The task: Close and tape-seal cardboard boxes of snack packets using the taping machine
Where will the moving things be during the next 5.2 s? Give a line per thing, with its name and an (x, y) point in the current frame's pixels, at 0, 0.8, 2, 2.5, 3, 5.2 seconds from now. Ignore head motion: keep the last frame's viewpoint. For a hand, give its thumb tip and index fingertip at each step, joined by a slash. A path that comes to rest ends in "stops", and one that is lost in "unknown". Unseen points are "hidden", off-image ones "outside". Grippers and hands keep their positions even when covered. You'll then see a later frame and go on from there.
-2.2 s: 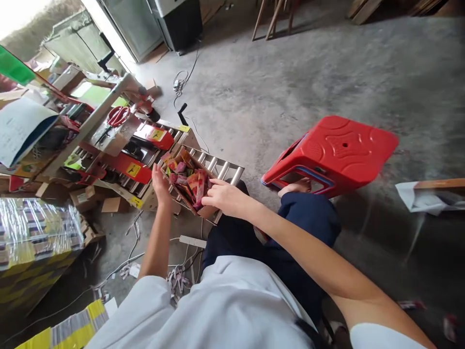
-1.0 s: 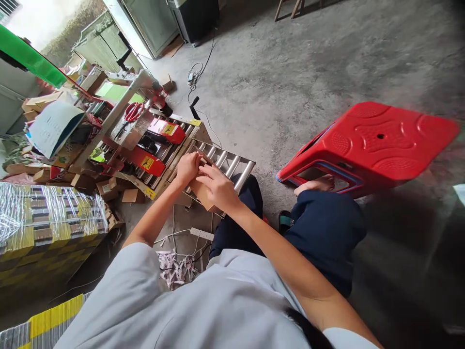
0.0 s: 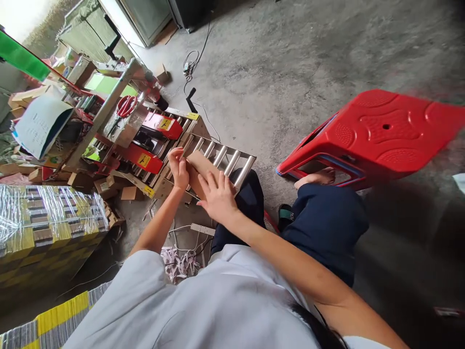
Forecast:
cardboard box of snack packets: (203, 176) (160, 145) hidden hidden hidden hidden
cardboard box of snack packets: hidden hidden hidden (392, 261) (204, 164) (160, 134)
left hand: (181, 157)/(183, 151) (173, 143)/(165, 129) outside unknown

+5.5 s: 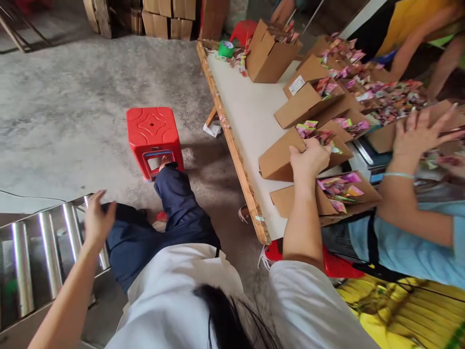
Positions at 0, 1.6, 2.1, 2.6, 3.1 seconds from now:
cardboard box of snack packets: (302, 153) outside outside outside (31, 267)
right hand: (292, 150)/(302, 143) outside outside outside (10, 292)/outside

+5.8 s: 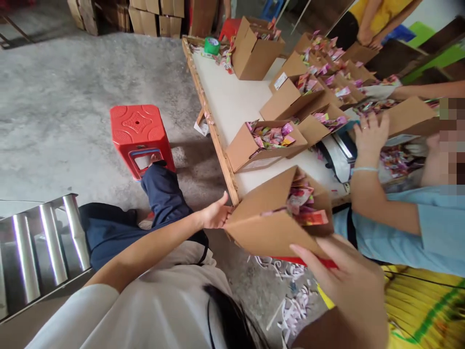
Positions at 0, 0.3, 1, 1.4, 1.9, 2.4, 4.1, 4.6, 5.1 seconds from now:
cardboard box of snack packets: (282, 213) (241, 202) outside outside outside outside hidden hidden hidden
cardboard box of snack packets: (265, 144) (265, 144) hidden hidden hidden hidden (267, 142) (23, 234) outside
left hand: (224, 190)/(240, 214) (204, 189)/(225, 206) unknown
right hand: (296, 243)/(302, 251) (257, 261)/(248, 265) (8, 259)/(17, 269) outside outside outside (260, 158)/(278, 175) (91, 247)/(107, 250) (7, 284)/outside

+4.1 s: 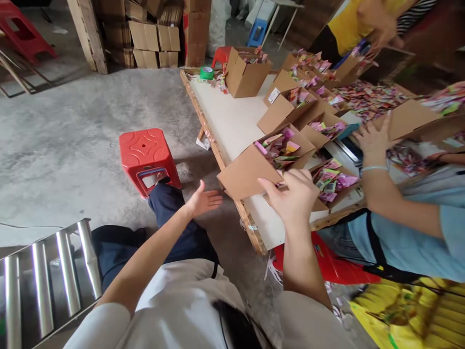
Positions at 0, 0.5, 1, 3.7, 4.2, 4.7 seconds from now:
cardboard box of snack packets: (265, 163) (43, 270) outside hidden hidden hidden
cardboard box of snack packets: (331, 186) hidden hidden (270, 187) (123, 235) outside
right hand: (261, 176)/(280, 192) (107, 275)/(121, 278) (27, 318)/outside (272, 174)/(287, 189) (139, 288)/(153, 282) (10, 338)/(11, 328)

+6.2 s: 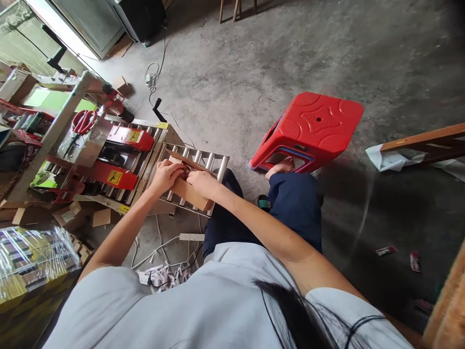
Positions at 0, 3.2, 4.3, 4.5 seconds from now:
cardboard box of snack packets: hidden (179, 202) (176, 197) (196, 213)
left hand: (180, 170)/(184, 169) (146, 161)/(160, 156) (165, 161)/(166, 152) (179, 169)/(177, 160)
right hand: (192, 182)/(187, 184) (215, 187)/(208, 196) (194, 188)/(191, 175) (199, 193)/(193, 188)

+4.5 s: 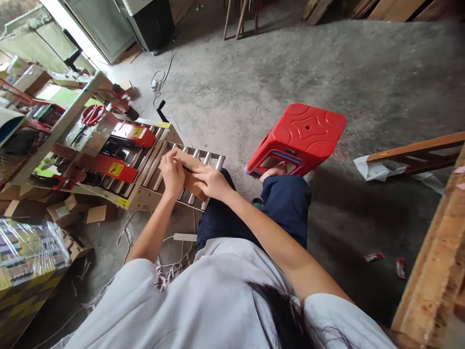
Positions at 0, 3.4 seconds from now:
left hand: (178, 159)/(177, 151) (155, 160)/(163, 152)
right hand: (195, 182)/(190, 177) (207, 175)/(205, 180)

